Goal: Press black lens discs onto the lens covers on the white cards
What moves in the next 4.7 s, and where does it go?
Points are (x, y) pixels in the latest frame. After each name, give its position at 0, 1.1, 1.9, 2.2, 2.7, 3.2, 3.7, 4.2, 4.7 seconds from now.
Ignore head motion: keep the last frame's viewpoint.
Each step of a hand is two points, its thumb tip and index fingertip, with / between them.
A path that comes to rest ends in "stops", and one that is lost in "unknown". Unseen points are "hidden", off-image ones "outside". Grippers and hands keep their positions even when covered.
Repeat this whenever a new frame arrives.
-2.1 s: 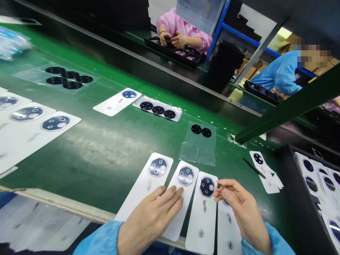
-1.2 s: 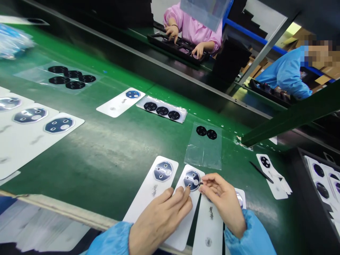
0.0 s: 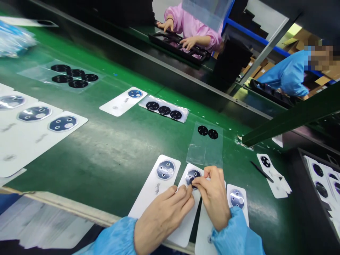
small dark adhesive piece: (192, 185) (217, 168) (212, 174) (198, 172) (189, 175) (189, 175) (188, 175) (217, 165) (212, 178)
left hand: (184, 201)/(190, 197) (184, 198)/(190, 198) (182, 190)/(188, 188) (183, 191)/(189, 188) (182, 193)/(187, 189) (182, 193)/(187, 189) (181, 192)/(187, 189) (179, 197)/(185, 194) (151, 184)/(157, 187)
right hand: (200, 180)/(192, 184) (226, 168)/(218, 167) (215, 173)/(212, 173) (198, 174)/(197, 174) (197, 174)/(188, 178) (197, 173)/(190, 177) (198, 172)/(190, 178) (219, 164)/(215, 166) (213, 182)/(213, 174)

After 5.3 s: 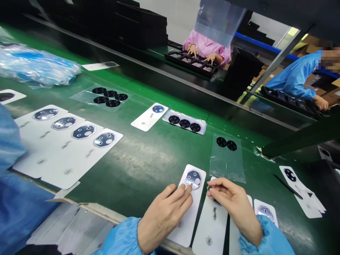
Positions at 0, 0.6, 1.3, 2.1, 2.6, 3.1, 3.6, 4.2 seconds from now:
small dark adhesive piece: (209, 187) (191, 184) (194, 181) (192, 183) (213, 172) (212, 180) (210, 175) (201, 175)
left hand: (187, 199)/(190, 199) (186, 201)/(190, 197) (186, 200)/(190, 198) (186, 199)/(190, 198) (185, 193)/(187, 198) (184, 188)/(187, 190) stops
right hand: (210, 188)/(208, 186) (198, 183)/(190, 188) (199, 177)/(194, 182) (197, 179)/(192, 186) (220, 171)/(213, 173) (215, 177)/(212, 167) (211, 176)/(211, 177) (201, 175)/(201, 177)

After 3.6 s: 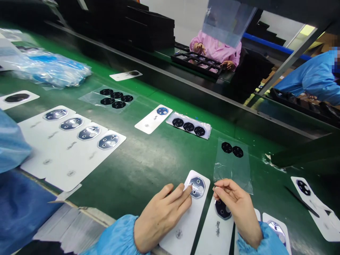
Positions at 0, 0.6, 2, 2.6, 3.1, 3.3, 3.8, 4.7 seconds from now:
small dark adhesive piece: (215, 185) (205, 184) (193, 181) (192, 182) (212, 176) (271, 170) (270, 158) hidden
left hand: (184, 201)/(188, 201) (184, 199)/(189, 200) (185, 198)/(189, 199) (185, 198)/(189, 200) (185, 200)/(189, 201) (186, 202)/(189, 204) (188, 213)/(195, 204) outside
right hand: (216, 186)/(216, 187) (205, 184)/(205, 186) (200, 179)/(194, 183) (200, 180)/(194, 187) (215, 176)/(211, 180) (274, 172)/(268, 173) (268, 173)/(268, 165) (279, 216)/(280, 223)

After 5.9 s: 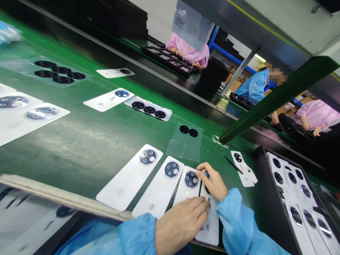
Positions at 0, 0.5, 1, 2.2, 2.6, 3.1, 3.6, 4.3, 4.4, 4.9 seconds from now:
blue protective film pieces: (205, 174) (197, 179) (189, 183) hidden hidden (178, 164) hidden hidden hidden hidden
left hand: (205, 224)/(206, 216) (192, 217)/(194, 206) (192, 215)/(196, 205) (163, 199)/(171, 195) (163, 200)/(171, 195) (163, 205)/(167, 203) (128, 189)/(140, 184) (129, 187)/(141, 184) (129, 186)/(142, 183) (132, 187)/(140, 188)
right hand: (198, 170)/(198, 171) (194, 170)/(194, 174) (193, 186)/(193, 192) (177, 162)/(176, 165) (173, 169)/(173, 174) (171, 153)/(172, 157) (154, 151)/(154, 154) (152, 160)/(153, 162) (151, 160)/(152, 162) (149, 155)/(151, 158)

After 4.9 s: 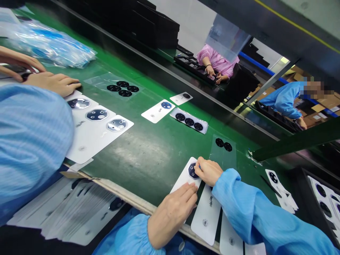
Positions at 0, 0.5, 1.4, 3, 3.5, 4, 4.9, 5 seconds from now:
white phone back card with lens cover: (254, 249) (254, 249) (254, 249) (254, 249) (254, 249) (265, 244) (209, 215) (209, 216)
right hand: (196, 166)/(197, 169) (205, 152)/(201, 154) (199, 165)/(199, 167) unknown

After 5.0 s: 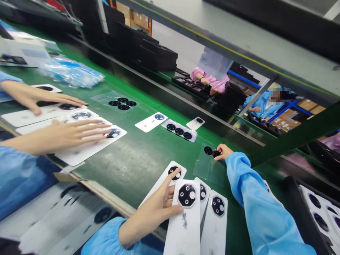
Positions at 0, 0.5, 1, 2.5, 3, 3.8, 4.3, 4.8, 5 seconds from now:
white phone back card with lens cover: (184, 220) (180, 216) (176, 211) (166, 180) (167, 181) (172, 184) (179, 177) (178, 182) (176, 188)
black lens disc: (216, 154) (218, 155) (217, 156) (220, 153) (212, 159) (198, 166) (196, 163) (195, 163) (186, 168)
left hand: (185, 208)/(178, 169) (181, 199)/(178, 168) (177, 193)/(175, 165) (165, 163)/(161, 145) (167, 165)/(163, 146) (172, 168)/(170, 147) (171, 163)/(161, 146) (174, 167)/(166, 147) (177, 174)/(177, 153)
right hand: (214, 152)/(214, 149) (215, 159)/(215, 152) (216, 160)/(216, 152) (217, 155)/(221, 153) (210, 162)/(210, 156) (198, 170)/(197, 160) (196, 169)/(195, 157) (194, 169)/(194, 156) (187, 174)/(186, 161)

